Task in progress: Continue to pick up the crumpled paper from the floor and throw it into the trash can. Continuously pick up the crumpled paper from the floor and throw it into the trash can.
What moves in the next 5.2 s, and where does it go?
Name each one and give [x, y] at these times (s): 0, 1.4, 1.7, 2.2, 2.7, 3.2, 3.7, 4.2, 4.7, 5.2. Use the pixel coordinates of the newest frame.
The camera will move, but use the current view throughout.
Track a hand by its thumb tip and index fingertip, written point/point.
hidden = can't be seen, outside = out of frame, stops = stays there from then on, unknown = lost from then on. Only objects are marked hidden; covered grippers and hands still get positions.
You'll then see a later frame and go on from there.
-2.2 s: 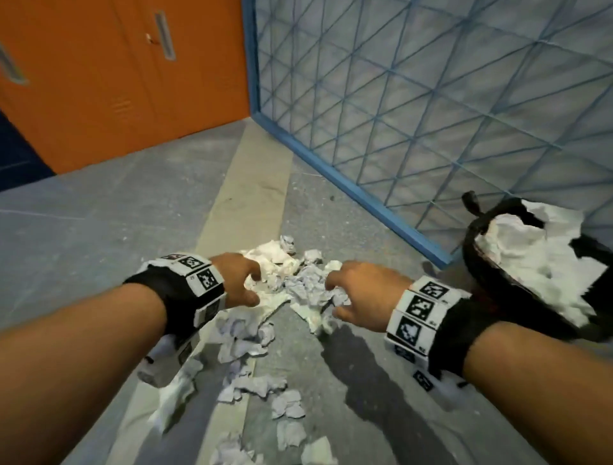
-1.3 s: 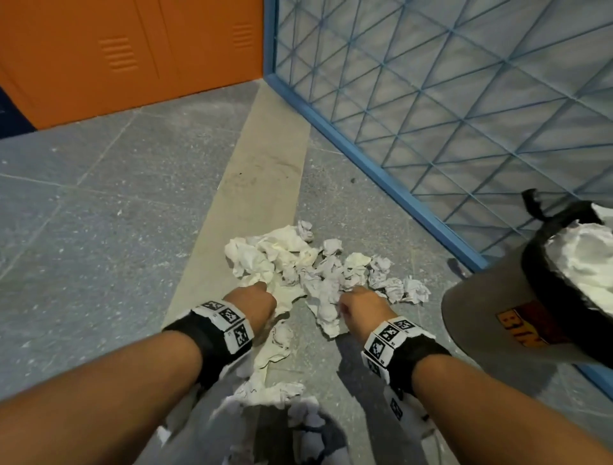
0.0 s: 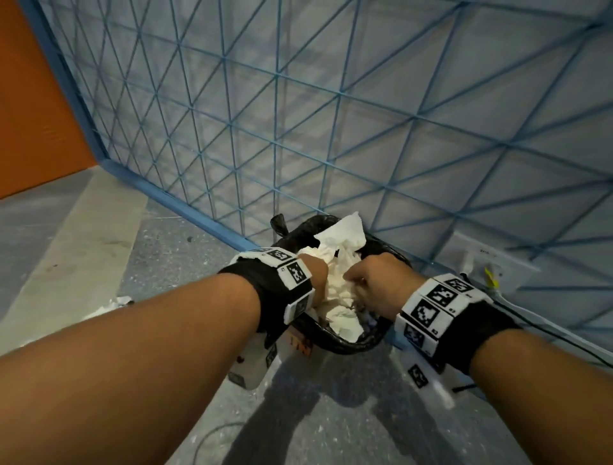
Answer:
long white crumpled paper: outside outside outside outside outside outside outside outside outside [89, 401]
small white paper wad: outside outside outside outside outside outside outside outside outside [108, 430]
pale crumpled paper wad: hidden outside outside [291, 250] hidden hidden hidden hidden hidden hidden
left hand: [317, 300]/[313, 294] outside outside [232, 264]/[241, 239] [339, 288]/[344, 284] [314, 249]/[323, 226] outside outside outside outside
right hand: [357, 292]/[345, 288] outside outside [302, 269]/[279, 253] [365, 295]/[364, 274] [344, 250]/[348, 214] outside/[46, 420] outside [95, 452]/[89, 457] [125, 418]/[118, 419]

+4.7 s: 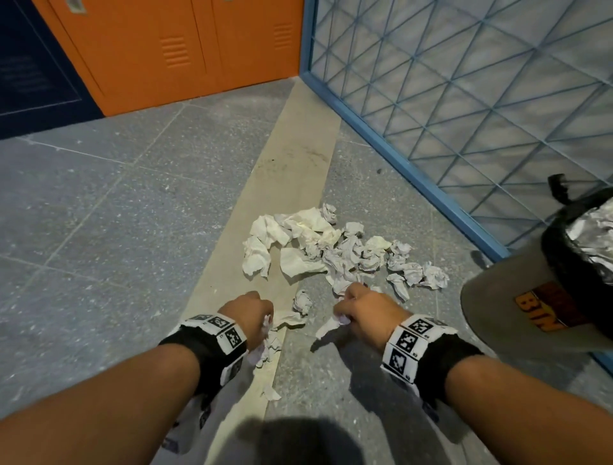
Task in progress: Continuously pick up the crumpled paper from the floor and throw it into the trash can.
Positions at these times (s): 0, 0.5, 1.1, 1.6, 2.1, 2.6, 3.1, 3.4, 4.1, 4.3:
long white crumpled paper: [266, 324] [415, 287] outside hidden hidden hidden hidden hidden hidden hidden
small white paper wad: [331, 326] [381, 312] outside hidden hidden hidden hidden hidden hidden hidden
cream twisted paper: [287, 320] [287, 320] [287, 320] [287, 320] [287, 320] [287, 320] [292, 328] [292, 333] [465, 183] outside
small white paper scrap: [348, 303] [348, 303] [348, 303] [348, 303] [348, 303] [348, 303] [344, 301] [344, 304] [488, 235] outside
left hand: [262, 328]/[267, 317] [251, 327]/[243, 323] outside outside outside/[604, 171] [280, 354]/[293, 302] [276, 354]/[290, 325] [284, 341]/[289, 325] [477, 206]/[474, 169] outside
right hand: [346, 322]/[338, 323] [394, 309]/[383, 307] outside outside outside [355, 328]/[348, 294] [343, 325]/[341, 292] [348, 305]/[343, 295] [497, 248]/[493, 247] outside

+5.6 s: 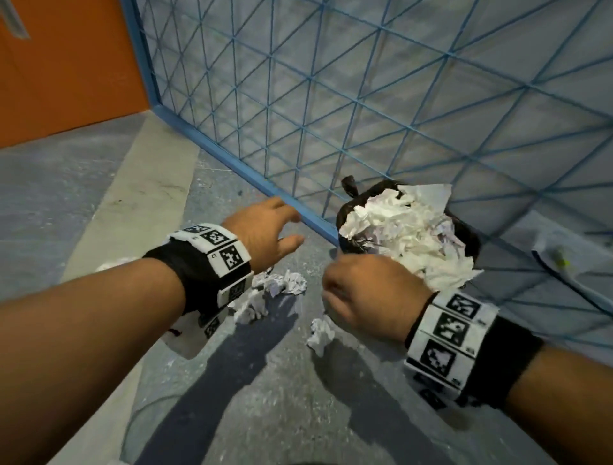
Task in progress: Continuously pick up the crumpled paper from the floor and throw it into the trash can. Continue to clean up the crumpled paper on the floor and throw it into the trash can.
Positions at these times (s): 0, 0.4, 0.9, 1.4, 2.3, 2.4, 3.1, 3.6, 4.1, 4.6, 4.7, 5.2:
small grey paper ball: [164, 341] [164, 341] [164, 341] [195, 341] hidden hidden hidden hidden hidden hidden hidden hidden
white crumpled paper ball: [321, 335] [316, 333] [275, 321] [241, 324] [442, 194] hidden hidden hidden hidden hidden hidden hidden
grey crumpled paper sheet: [207, 310] [207, 310] [207, 310] [207, 310] [207, 310] [207, 310] [207, 310] [207, 310] [207, 310] [230, 266] [236, 256] [265, 200]
grey crumpled paper wad: [253, 302] [253, 302] [253, 302] [253, 302] [253, 302] [253, 302] [253, 302] [253, 302] [253, 302] [243, 303] [246, 316] [268, 266]
left hand: [306, 236]/[300, 217] [201, 371]/[203, 346] outside/[122, 460] [192, 344]/[193, 338] [406, 213]/[403, 191] [423, 230]/[423, 211] [466, 202]/[449, 181] [262, 202]/[261, 192] [198, 286]/[211, 267] [208, 328]/[215, 318] [214, 328]/[214, 320] [274, 205]/[276, 209]
right hand: [323, 289]/[329, 288] [309, 346]/[311, 320] [264, 335]/[268, 310] [231, 329]/[238, 314] [426, 201]/[431, 190] [433, 213]/[440, 203] [481, 165]/[475, 173] [332, 163]/[342, 157] [256, 270]/[262, 263] [245, 312]/[242, 304] [252, 313]/[247, 308] [272, 270]/[274, 268]

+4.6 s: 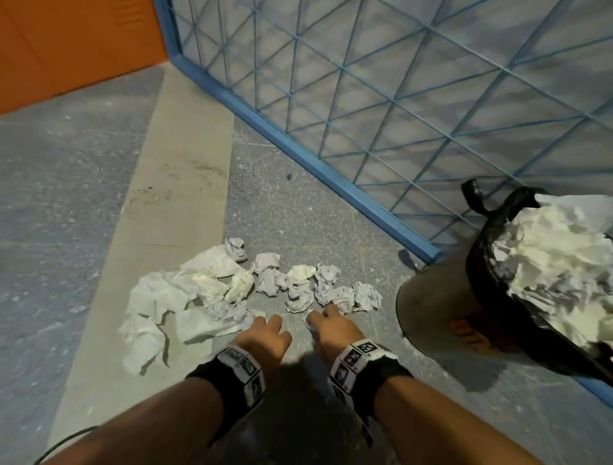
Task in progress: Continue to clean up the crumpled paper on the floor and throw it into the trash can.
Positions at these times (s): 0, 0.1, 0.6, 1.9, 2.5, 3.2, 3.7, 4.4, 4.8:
grey crumpled paper sheet: [312, 293] [320, 283] [370, 221] hidden hidden hidden hidden hidden hidden
grey crumpled paper wad: [311, 323] [315, 339] [378, 313] hidden hidden hidden hidden hidden hidden
printed crumpled paper ball: [367, 296] [367, 296] hidden hidden [351, 293] [337, 326] [557, 252] hidden hidden
white crumpled paper ball: [300, 299] [300, 299] hidden hidden [313, 310] [416, 226] [570, 102] hidden hidden
left hand: [275, 356]/[279, 340] [283, 358]/[279, 344] [387, 230]/[384, 231] outside [309, 327]/[312, 303] [310, 308]/[315, 299] outside [524, 295]/[523, 262] [575, 268]/[594, 220]
right hand: [318, 339]/[310, 325] [324, 338]/[315, 328] [390, 324]/[387, 317] outside [349, 304]/[355, 281] [351, 334]/[343, 314] [600, 273]/[585, 236] [545, 277]/[543, 241] [603, 245]/[607, 202]

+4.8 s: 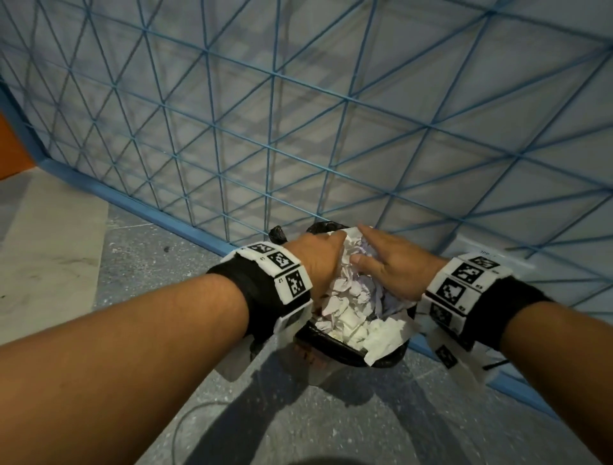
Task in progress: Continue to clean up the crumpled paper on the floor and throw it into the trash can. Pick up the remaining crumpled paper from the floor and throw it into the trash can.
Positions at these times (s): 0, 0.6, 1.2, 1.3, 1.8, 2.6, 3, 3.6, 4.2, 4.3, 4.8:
grey crumpled paper ball: [198, 338] [198, 338] [198, 361] [202, 368] [184, 365] hidden hidden hidden hidden hidden hidden
large cream crumpled paper: [0, 413] [0, 413] [0, 413] [0, 413] [0, 413] [0, 413] [0, 413] [0, 413] [0, 413] [0, 413] [109, 382]
left hand: [339, 280]/[347, 241] [122, 337]/[126, 310] [166, 386]/[175, 364] [166, 398]/[174, 376] [151, 333]/[151, 317] [335, 303]/[336, 281] [338, 304]/[330, 294] [156, 295]/[153, 277] [110, 390]/[111, 367] [109, 392]/[113, 377] [79, 386]/[98, 377]
right hand: [352, 259]/[359, 225] [137, 306]/[144, 276] [197, 371]/[192, 345] [203, 372]/[197, 354] [173, 379]/[183, 349] [349, 310]/[359, 276] [348, 320]/[350, 272] [188, 274]/[197, 253] [121, 367]/[149, 340] [128, 373]/[152, 347] [139, 374]/[150, 367]

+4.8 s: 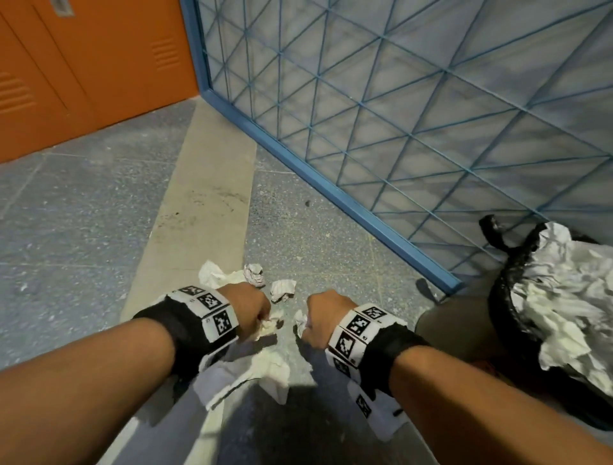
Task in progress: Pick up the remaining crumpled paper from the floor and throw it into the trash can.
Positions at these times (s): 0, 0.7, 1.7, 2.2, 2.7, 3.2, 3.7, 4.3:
large cream crumpled paper: [268, 324] outside outside hidden hidden hidden hidden hidden
cream crumpled paper: hidden hidden hidden hidden [189, 311] [232, 280] outside hidden
folded cream paper: [257, 373] [257, 373] [257, 373] [257, 373] [257, 373] [260, 341] outside hidden
left hand: [253, 322]/[263, 317] outside outside [210, 338]/[207, 306] [168, 381]/[198, 332] [214, 294]/[224, 269] outside [600, 312]/[581, 304]
right hand: [304, 329]/[312, 325] outside outside [291, 344]/[293, 302] [228, 390]/[231, 369] [282, 323]/[268, 320] outside outside

